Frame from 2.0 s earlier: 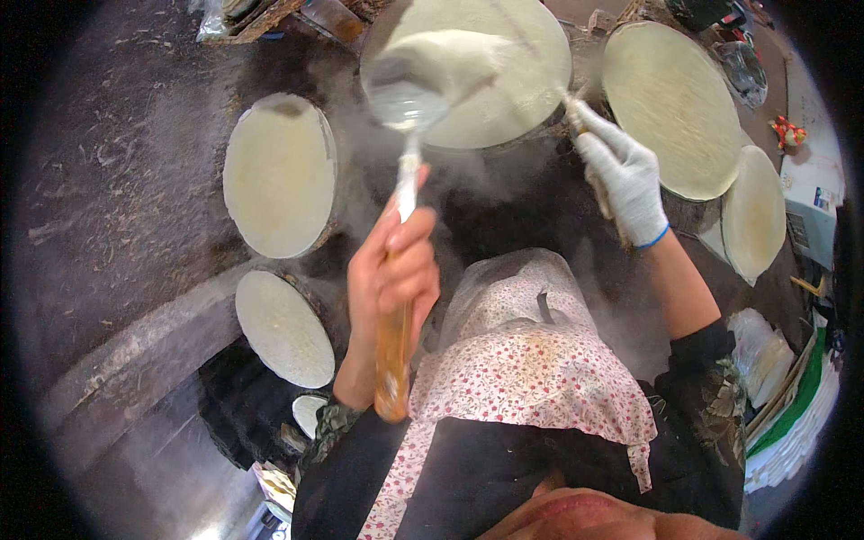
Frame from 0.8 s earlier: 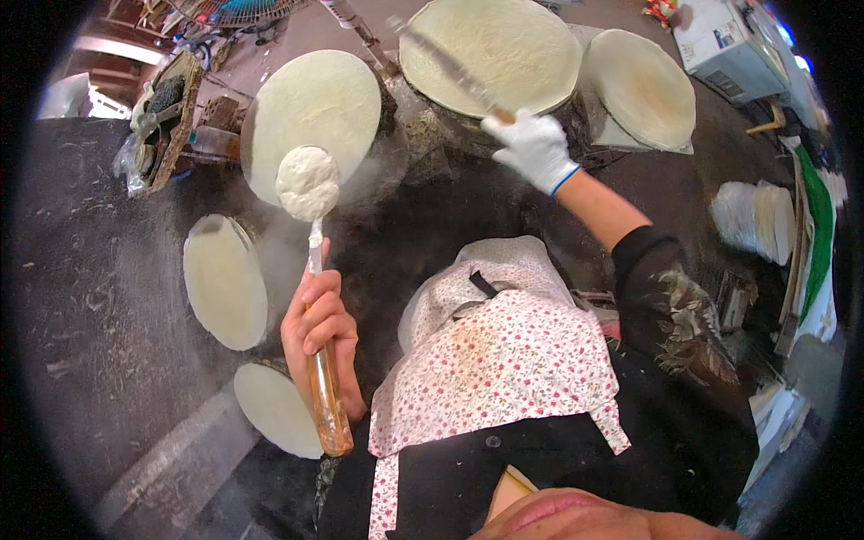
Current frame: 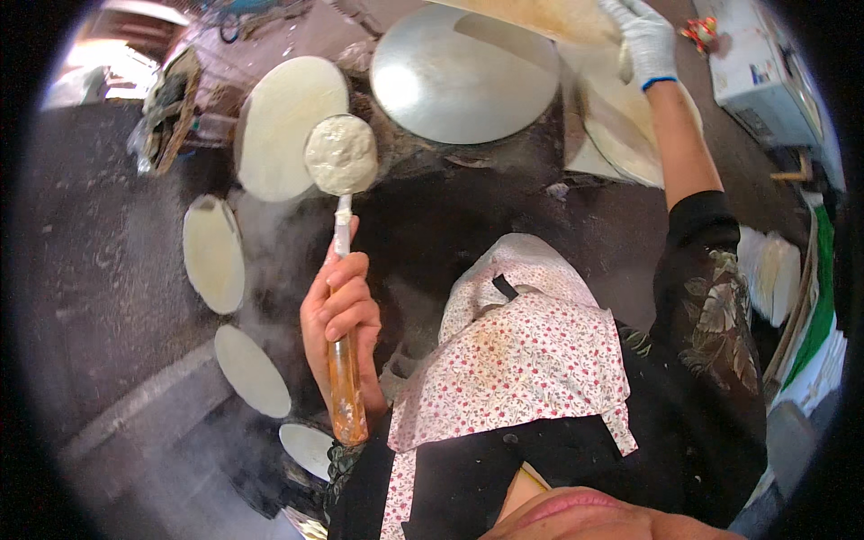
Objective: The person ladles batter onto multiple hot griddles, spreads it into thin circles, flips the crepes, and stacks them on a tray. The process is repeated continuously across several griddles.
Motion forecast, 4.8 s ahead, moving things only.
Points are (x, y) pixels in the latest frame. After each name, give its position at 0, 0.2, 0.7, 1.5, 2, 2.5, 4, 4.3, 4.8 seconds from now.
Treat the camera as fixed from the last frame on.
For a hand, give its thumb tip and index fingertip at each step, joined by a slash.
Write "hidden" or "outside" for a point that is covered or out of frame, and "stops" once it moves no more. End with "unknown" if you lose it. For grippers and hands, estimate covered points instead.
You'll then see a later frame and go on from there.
metal ladle with wooden handle: (343, 240) (344, 216) (354, 189) (474, 126) (374, 95) (356, 175) (361, 224) (379, 233) (394, 242)
long flat metal spatula: (618, 155) (639, 171) (678, 205) (544, 160) (495, 102) (527, 124) (438, 89) (443, 88) (424, 106)
large thin round crepe: (537, 16) (606, 73) (616, 139) stops
left hand: (330, 262)/(351, 216) (322, 241)/(358, 201) (327, 206)/(372, 173) (483, 118)/(474, 95) (383, 97)/(374, 77) (362, 203)/(358, 170) (374, 258)/(357, 225) (394, 263)/(375, 234) (416, 268)/(392, 242)
right hand: (612, 2)/(611, 2) (693, 89)/(692, 94) (657, 186)/(653, 194) (539, 205)/(550, 187) (494, 159)/(509, 136) (508, 157)/(528, 141) (472, 127)/(468, 113) (476, 118)/(468, 104) (477, 120)/(463, 104)

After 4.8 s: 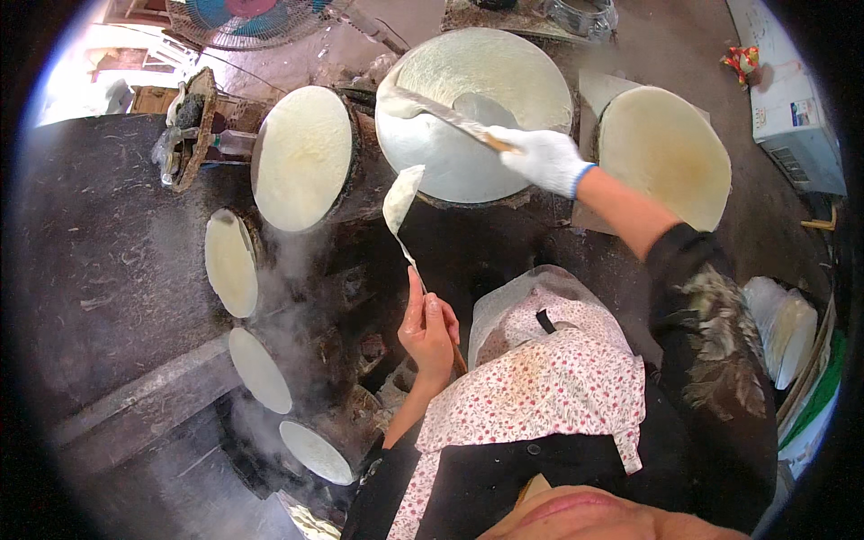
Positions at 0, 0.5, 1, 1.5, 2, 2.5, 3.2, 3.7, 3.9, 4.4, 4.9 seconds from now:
metal ladle with wooden handle: (414, 267) (410, 261) (368, 199) (388, 200) (308, 254) (240, 288) (314, 300) (337, 306) (351, 312) (371, 323) (381, 316)
long flat metal spatula: (456, 120) (497, 71) (436, 107) (462, 133) (514, 126) (449, 174) (382, 180) (501, 190) (479, 198) (521, 214) (515, 121)
left hand: (433, 295)/(412, 266) (428, 289)/(408, 262) (384, 218)/(369, 195) (402, 221)/(386, 197) (336, 285)/(298, 247) (259, 318)/(240, 286) (318, 333)/(311, 300) (344, 338)/(333, 304) (359, 345)/(346, 309) (381, 355)/(365, 319) (393, 349)/(376, 313)
right hand: (511, 139)/(498, 120) (524, 109)/(518, 92) (493, 123)/(479, 112) (530, 155)/(513, 137) (551, 222)/(547, 180) (443, 217)/(451, 179) (397, 231)/(396, 196) (498, 239)/(505, 209) (503, 242)/(497, 214) (522, 234)/(523, 204) (527, 182)/(525, 158)

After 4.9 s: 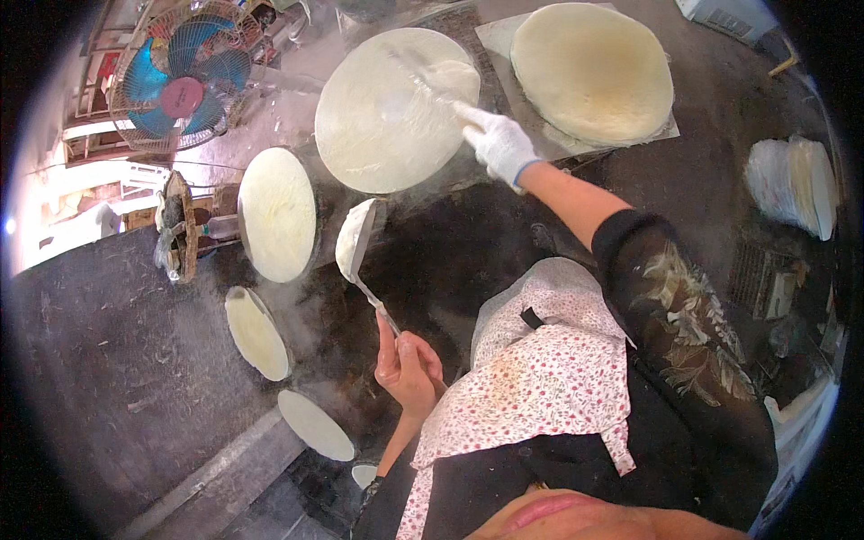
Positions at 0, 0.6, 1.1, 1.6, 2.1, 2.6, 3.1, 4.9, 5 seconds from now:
metal ladle with wooden handle: (381, 310) (384, 295) (369, 308) (363, 313) (339, 186) (360, 203) (313, 247) (302, 438) (302, 438)
long flat metal spatula: (439, 92) (434, 137) (472, 94) (436, 132) (463, 109) (413, 156) (424, 150) (231, 319) (230, 320)
left hand: (402, 339)/(376, 309) (404, 329)/(384, 299) (387, 336)/(367, 308) (374, 334)/(362, 307) (334, 191)/(338, 166) (358, 198)/(359, 199) (311, 261)/(312, 232) (303, 451)/(306, 436) (302, 451)/(306, 436)
right hand: (474, 139)/(465, 121) (469, 162)/(466, 143) (487, 147)/(482, 122) (472, 154)/(472, 135) (501, 164)/(492, 135) (463, 182)/(457, 165) (464, 184)/(459, 163) (230, 311)/(227, 307) (230, 313)/(226, 308)

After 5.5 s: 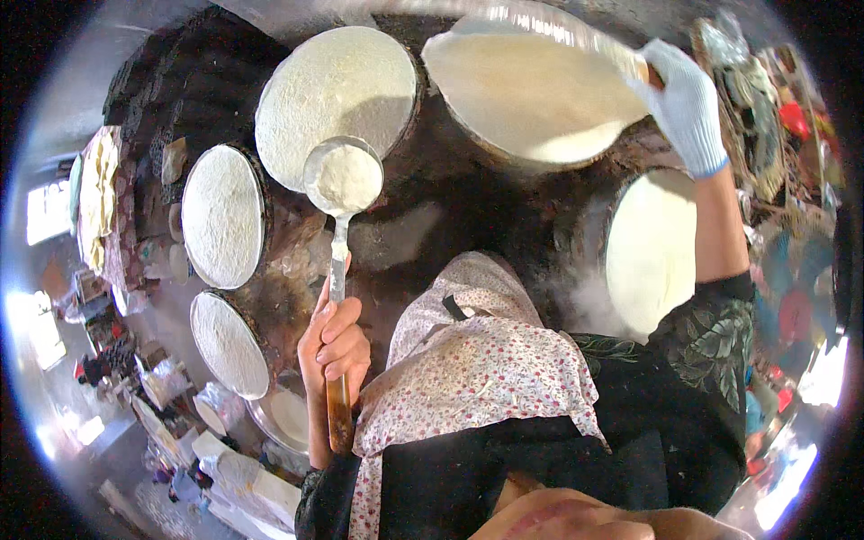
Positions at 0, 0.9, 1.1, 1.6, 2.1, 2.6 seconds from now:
metal ladle with wooden handle: (337, 267) (429, 418) (436, 421) (448, 425) (446, 438) (358, 440)
long flat metal spatula: (574, 34) (672, 482) (662, 512) (549, 402) (555, 399) (507, 342)
large thin round crepe: (536, 94) (625, 466) (634, 481) (583, 449) (588, 461) (588, 461)
left hand: (326, 307)/(343, 261) (403, 423)/(423, 424) (410, 425)/(417, 433) (427, 440)/(455, 414) (425, 449)/(457, 432) (353, 439)/(354, 438)
right hand: (630, 76)/(639, 60) (651, 509)/(650, 507) (647, 513)/(651, 512) (542, 439)/(550, 435) (543, 432)/(558, 429) (501, 397)/(514, 375)

